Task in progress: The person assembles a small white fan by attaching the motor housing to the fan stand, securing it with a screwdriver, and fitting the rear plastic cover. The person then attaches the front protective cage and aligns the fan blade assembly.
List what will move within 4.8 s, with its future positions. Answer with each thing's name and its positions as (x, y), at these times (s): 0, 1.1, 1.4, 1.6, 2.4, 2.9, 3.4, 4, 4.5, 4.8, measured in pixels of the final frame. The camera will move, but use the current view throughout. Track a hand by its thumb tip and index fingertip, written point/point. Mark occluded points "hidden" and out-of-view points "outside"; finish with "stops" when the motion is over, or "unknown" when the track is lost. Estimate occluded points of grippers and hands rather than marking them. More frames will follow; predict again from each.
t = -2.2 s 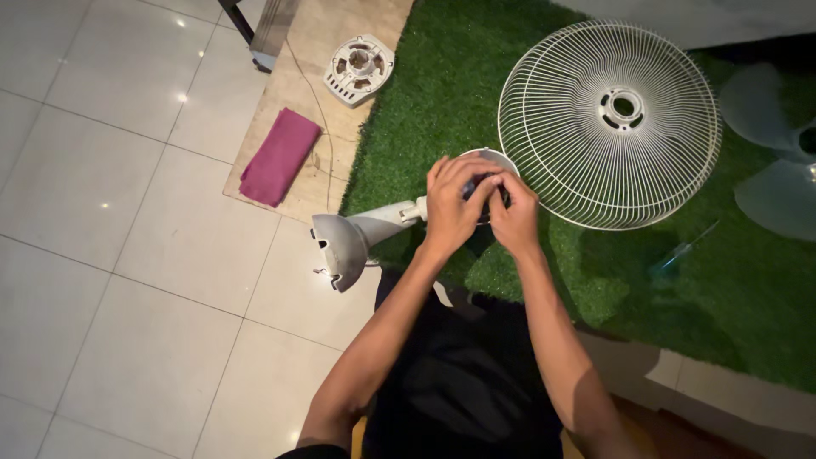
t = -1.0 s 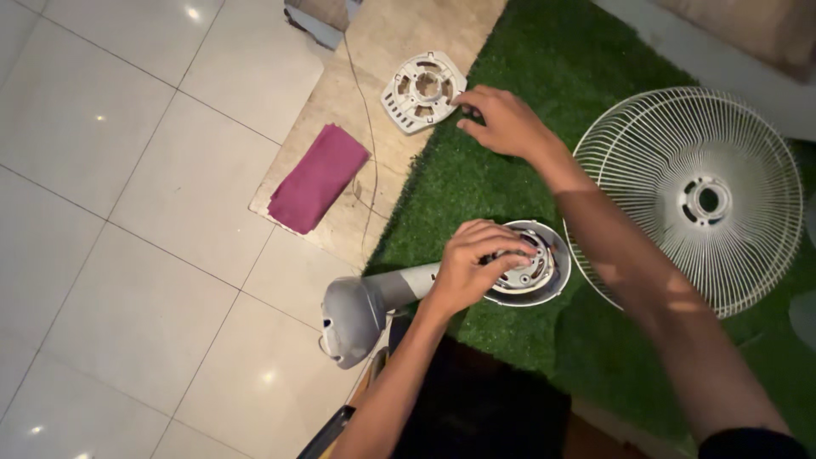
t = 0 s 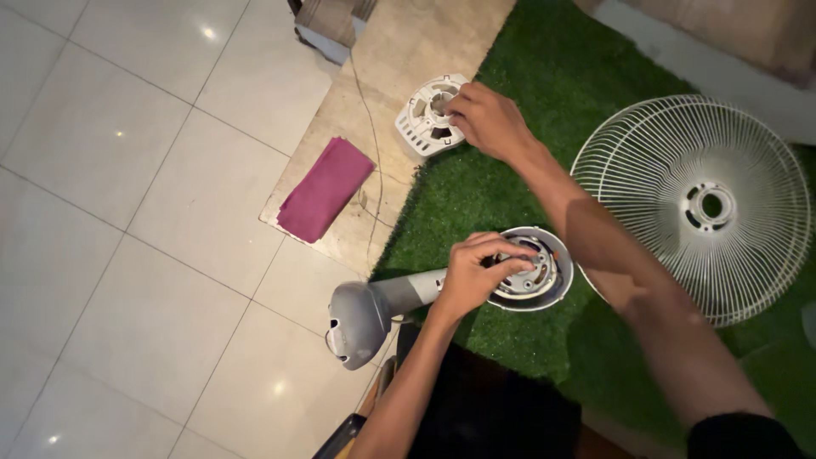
white slotted plastic motor cover: (433, 115) (606, 260) (609, 298) (586, 291) (558, 298) (560, 295) (561, 302) (553, 300) (600, 289) (631, 266)
fan motor housing with stand: (433, 286) (452, 275) (455, 280) (448, 278) (446, 274) (445, 272) (441, 275) (439, 278) (440, 275) (445, 282)
left hand: (526, 266)/(527, 256) (549, 265)/(554, 233) (519, 238)/(533, 184) (489, 214)/(517, 176) (508, 233)/(521, 184) (505, 232)/(517, 182) (499, 233)/(510, 183) (498, 233)/(508, 184) (489, 214)/(506, 182) (496, 227)/(519, 189)
right hand: (454, 123)/(452, 113) (618, 260)/(634, 244) (619, 294)/(630, 282) (598, 291)/(607, 280) (563, 298)/(569, 288) (560, 297)/(567, 290) (558, 311)/(567, 267) (549, 304)/(547, 250) (576, 288)/(601, 239) (589, 246)/(649, 236)

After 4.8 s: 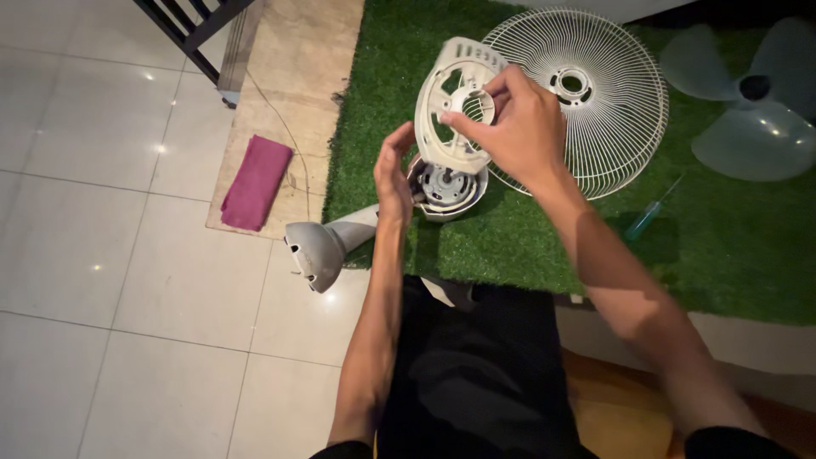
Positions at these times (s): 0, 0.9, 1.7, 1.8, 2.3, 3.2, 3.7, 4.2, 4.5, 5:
white slotted plastic motor cover: (460, 106) (451, 128) (453, 169) (454, 173) (457, 178) (457, 180) (455, 181) (457, 180) (460, 180) (454, 182)
left hand: (391, 149)/(409, 124) (404, 153)/(424, 139) (395, 146)/(419, 132) (398, 146)/(418, 131) (404, 146)/(423, 135) (422, 160)/(427, 149) (421, 159)/(426, 152) (429, 150)/(426, 155) (434, 148)/(430, 153) (417, 154)/(420, 158)
right hand: (448, 121)/(490, 98) (451, 147)/(473, 122) (456, 194)/(456, 150) (455, 199)/(457, 154) (457, 203)/(459, 161) (486, 198)/(489, 150) (479, 201)/(486, 149) (484, 198)/(488, 151) (488, 194)/(491, 153) (483, 195)/(488, 158)

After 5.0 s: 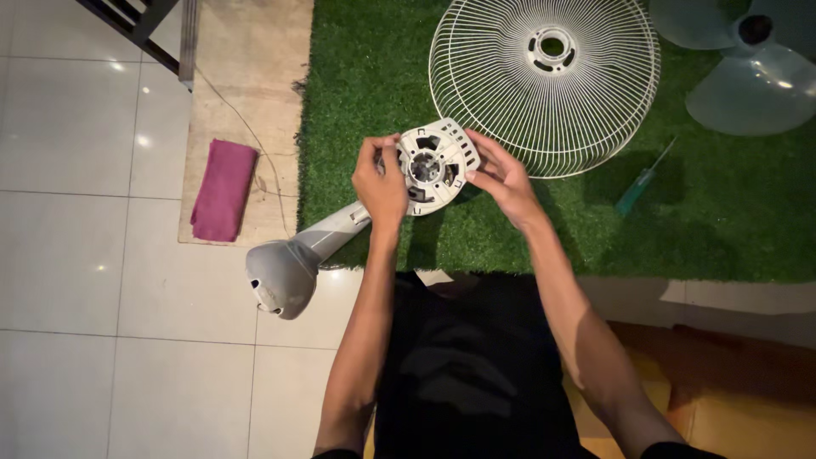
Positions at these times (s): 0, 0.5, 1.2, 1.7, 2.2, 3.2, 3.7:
fan motor housing with stand: (357, 215) (358, 217) (355, 221) (359, 225) (356, 225) (357, 229) (359, 233)
left hand: (388, 141)/(393, 143) (394, 142)/(397, 146) (409, 180)/(402, 137) (415, 211)/(404, 140) (412, 218)/(404, 140) (415, 224)/(388, 137) (419, 223)/(381, 139)
right hand: (464, 177)/(467, 134) (464, 179)/(466, 138) (470, 177)/(472, 142) (470, 189)/(475, 145) (468, 189)/(474, 147) (429, 219)/(486, 154) (432, 220)/(488, 155)

